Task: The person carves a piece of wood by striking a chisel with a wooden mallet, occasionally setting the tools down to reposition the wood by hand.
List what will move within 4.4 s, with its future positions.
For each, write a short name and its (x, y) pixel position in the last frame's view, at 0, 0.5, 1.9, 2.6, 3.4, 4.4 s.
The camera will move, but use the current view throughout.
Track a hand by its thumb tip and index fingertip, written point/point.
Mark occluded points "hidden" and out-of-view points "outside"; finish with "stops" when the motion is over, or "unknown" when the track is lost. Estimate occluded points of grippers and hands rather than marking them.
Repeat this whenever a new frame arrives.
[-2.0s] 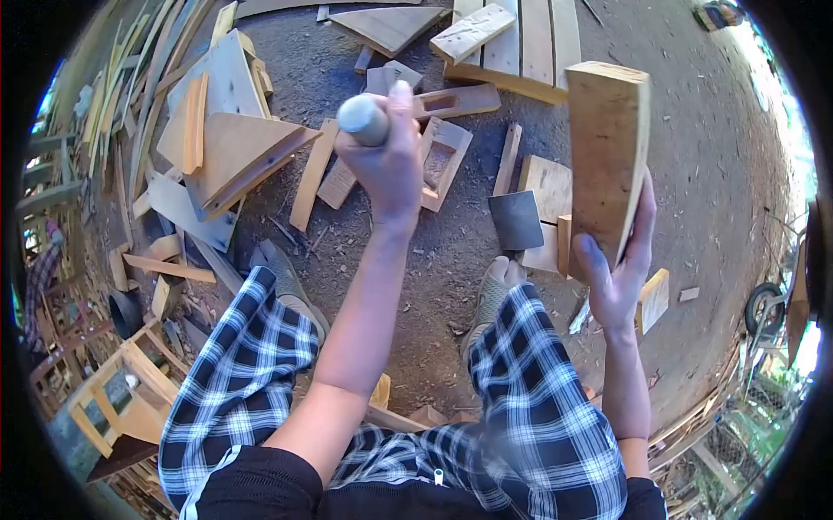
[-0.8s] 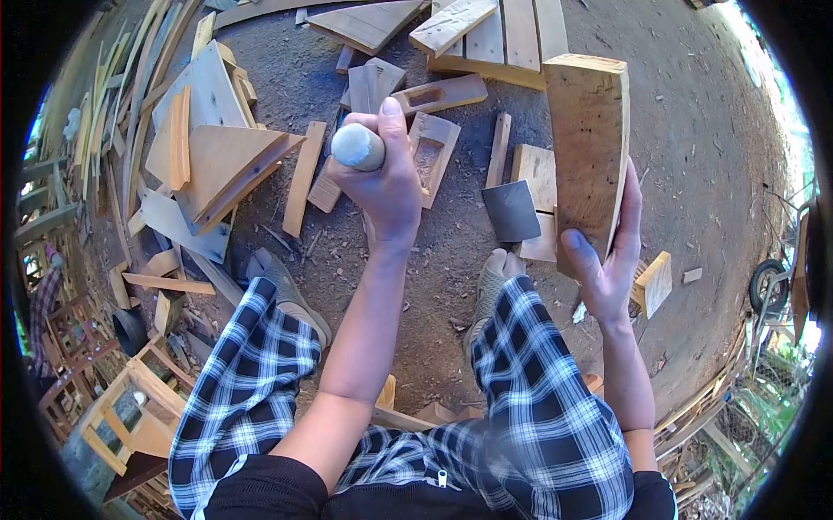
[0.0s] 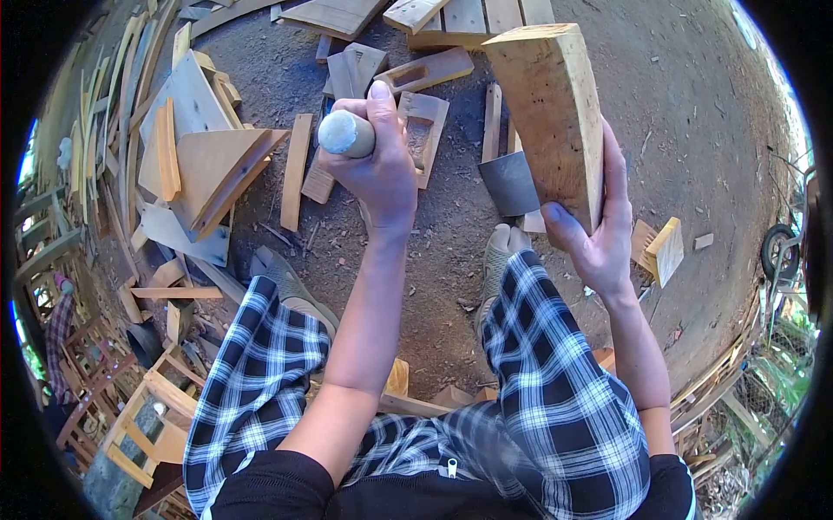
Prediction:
chisel with round wooden handle: (348, 135) (438, 125) (332, 76) (338, 114) (525, 165) (342, 126)
thick wooden block mallet: (556, 123) (616, 85) (567, 147) (535, 149) (590, 114) (585, 138)
left hand: (381, 88)/(382, 121) (470, 91)/(454, 118) (368, 45)/(375, 68) (374, 78)/(373, 107) (547, 143)/(524, 153) (379, 85)/(375, 115)
right hand: (545, 209)/(598, 119) (563, 218)/(615, 96) (564, 223)/(631, 142) (540, 225)/(593, 135) (577, 219)/(643, 117) (573, 205)/(617, 133)

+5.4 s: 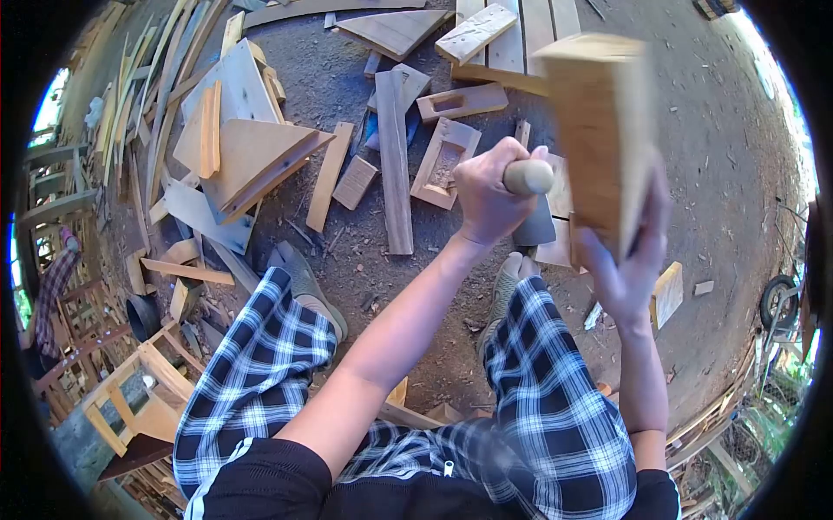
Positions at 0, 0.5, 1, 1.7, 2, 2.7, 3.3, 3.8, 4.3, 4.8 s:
chisel with round wooden handle: (525, 178) (489, 172) (403, 147) (505, 184) (527, 207) (369, 143) (492, 168) (552, 233) (374, 151) (416, 153)
thick wooden block mallet: (600, 140) (609, 173) (589, 170) (621, 157) (581, 160) (610, 162) (685, 131) (605, 179) (624, 178) (599, 172)
left hand: (541, 162)/(523, 169) (517, 144)/(503, 164) (438, 115)/(429, 142) (534, 169)/(506, 168) (547, 202)/(532, 195) (400, 105)/(400, 136) (513, 137)/(500, 159) (563, 210)/(548, 217) (408, 111)/(407, 141) (448, 119)/(446, 147)
right hand: (583, 234)/(651, 152) (589, 234)/(646, 174) (571, 239)/(624, 169) (565, 257)/(647, 157) (563, 249)/(635, 157) (588, 231)/(641, 162) (592, 242)/(662, 156) (589, 251)/(640, 177) (608, 226)/(638, 180) (585, 229)/(622, 173)

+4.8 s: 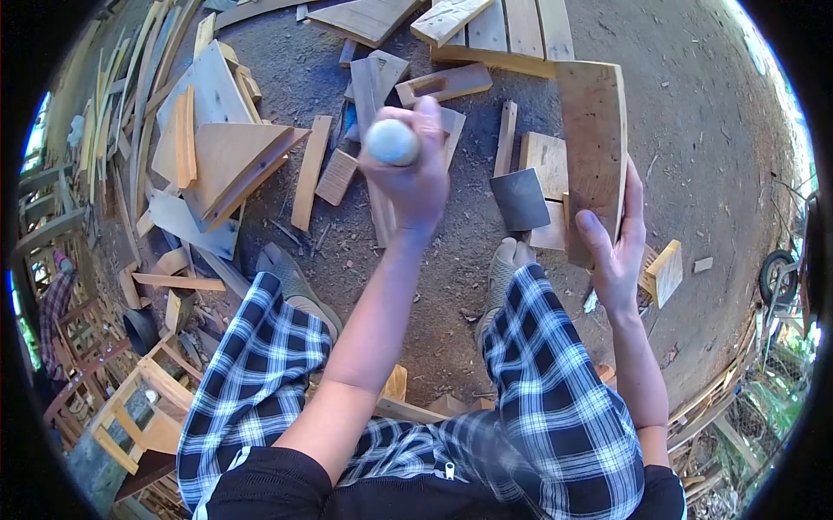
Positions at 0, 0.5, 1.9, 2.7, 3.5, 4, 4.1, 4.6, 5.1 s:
chisel with round wooden handle: (393, 143) (510, 173) (457, 137) (484, 148) (379, 132) (498, 155) (485, 163) (340, 140) (435, 135)
thick wooden block mallet: (595, 153) (593, 116) (521, 117) (609, 136) (572, 146) (576, 101) (526, 125) (575, 139) (655, 124)
left hand: (426, 104)/(426, 135) (534, 160)/(511, 159) (497, 117)/(474, 128) (508, 117)/(489, 141) (414, 96)/(416, 126) (519, 154)/(503, 144) (526, 148)/(505, 141) (370, 94)/(372, 130) (469, 105)/(459, 134)
right hand: (582, 215)/(619, 153) (577, 232)/(648, 129) (537, 234)/(589, 117) (583, 217)/(643, 129) (567, 229)/(618, 143) (560, 239)/(653, 99) (542, 234)/(604, 114) (573, 220)/(617, 131) (610, 245)/(676, 129)

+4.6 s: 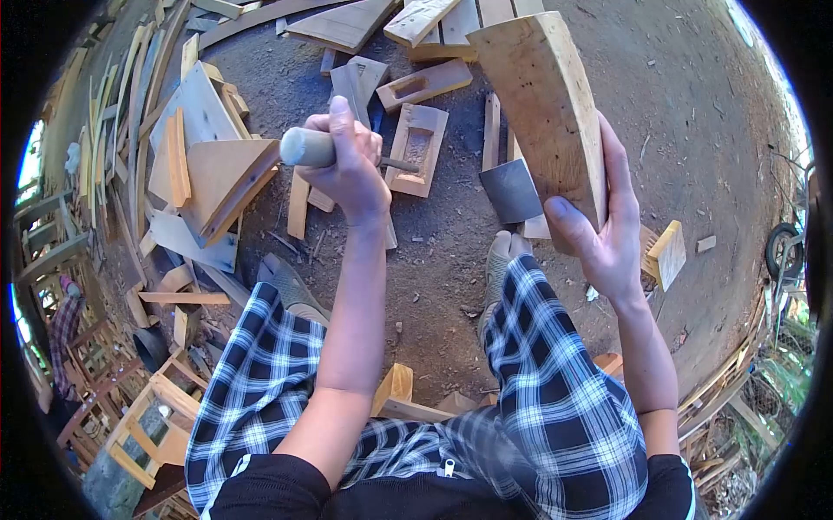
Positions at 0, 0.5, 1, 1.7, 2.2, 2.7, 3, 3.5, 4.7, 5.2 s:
chisel with round wooden handle: (316, 149) (408, 135) (500, 168) (327, 146) (403, 134) (502, 171) (309, 147) (340, 138) (364, 136) (441, 145)
thick wooden block mallet: (547, 123) (622, 96) (532, 127) (575, 127) (572, 85) (536, 117) (573, 126) (550, 132) (541, 125) (467, 85)
left hand: (340, 102)/(346, 136) (439, 101)/(433, 132) (526, 149)/(509, 154) (353, 100)/(357, 133) (431, 97)/(431, 126) (529, 143)/(504, 157) (331, 99)/(333, 130) (366, 95)/(374, 125) (391, 98)/(395, 125) (471, 135)/(452, 124)
right hand: (551, 207)/(592, 110) (584, 228)/(649, 99) (542, 228)/(594, 120) (571, 209)/(613, 124) (560, 220)/(619, 77) (538, 217)/(592, 109) (568, 197)/(607, 121) (550, 209)/(588, 124) (545, 204)/(579, 115) (505, 209)/(563, 55)

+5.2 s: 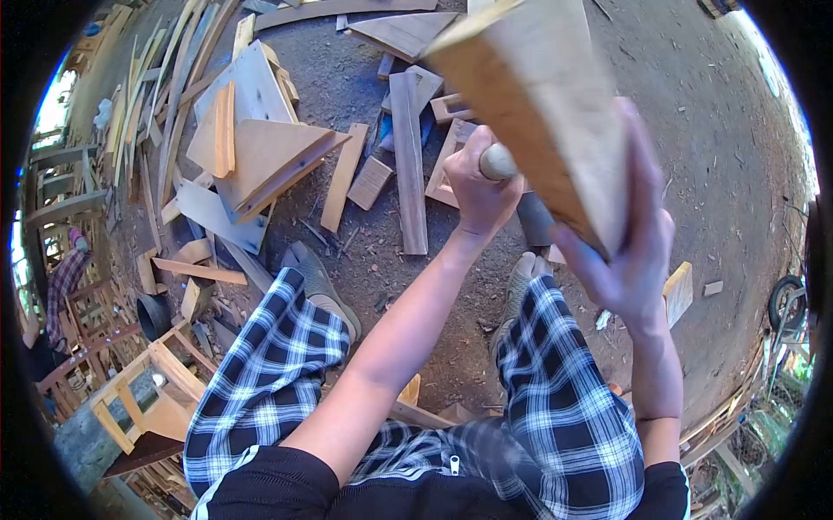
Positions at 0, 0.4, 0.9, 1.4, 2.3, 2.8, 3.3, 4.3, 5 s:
chisel with round wooden handle: (496, 162) (403, 135) (411, 141) (496, 146) (397, 120) (443, 126) (499, 146) (445, 139) (498, 147)
thick wooden block mallet: (547, 117) (581, 134) (581, 158) (637, 137) (587, 159) (586, 149) (585, 120) (597, 145) (552, 135)
left hand: (523, 159)/(508, 145) (434, 108)/(430, 123) (444, 106)/(440, 133) (525, 122)/(511, 143) (429, 85)/(425, 112) (478, 100)/(472, 123) (526, 134)/(505, 138) (479, 112)/(473, 136) (530, 130)/(515, 136)
right hand: (560, 225)/(625, 107) (579, 222)/(636, 133) (577, 229)/(624, 152) (615, 240)/(679, 129) (581, 228)/(630, 153) (582, 226)/(632, 144) (578, 227)/(652, 116) (586, 227)/(638, 146) (557, 224)/(606, 128)

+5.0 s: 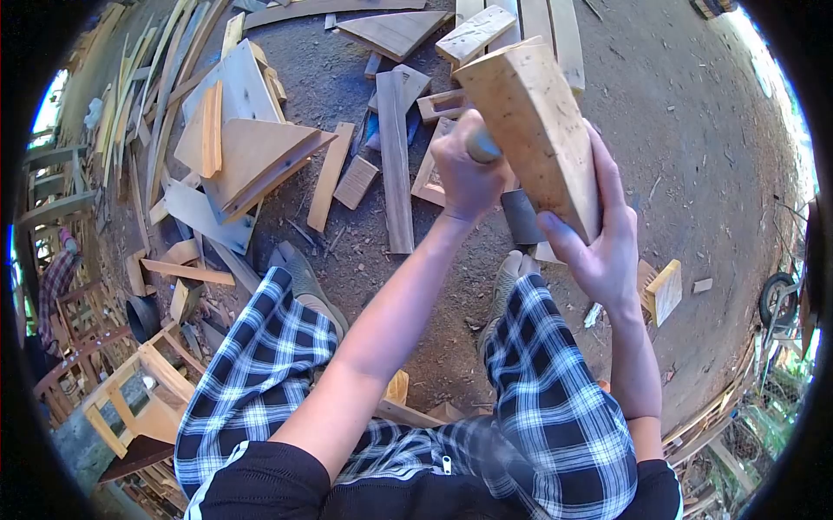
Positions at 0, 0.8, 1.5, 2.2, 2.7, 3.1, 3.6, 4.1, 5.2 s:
chisel with round wooden handle: (483, 146) (433, 134) (414, 125) (419, 136) (502, 160) (366, 127) (406, 125) (487, 139) (461, 132)
thick wooden block mallet: (536, 133) (584, 126) (535, 116) (536, 127) (595, 117) (572, 135) (574, 144) (574, 101) (547, 127)
left hand: (515, 129)/(501, 135) (467, 110)/(459, 131) (446, 106)/(441, 117) (456, 110)/(449, 132) (526, 154)/(510, 151) (398, 90)/(399, 112) (439, 96)/(438, 122) (514, 119)/(494, 136) (492, 123)/(476, 126)
right hand: (542, 221)/(591, 125) (583, 211)/(620, 126) (536, 209)/(588, 107) (542, 213)/(593, 121) (573, 214)/(648, 101) (567, 210)/(618, 132) (569, 214)/(616, 140) (579, 200)/(650, 105) (546, 218)/(605, 116)

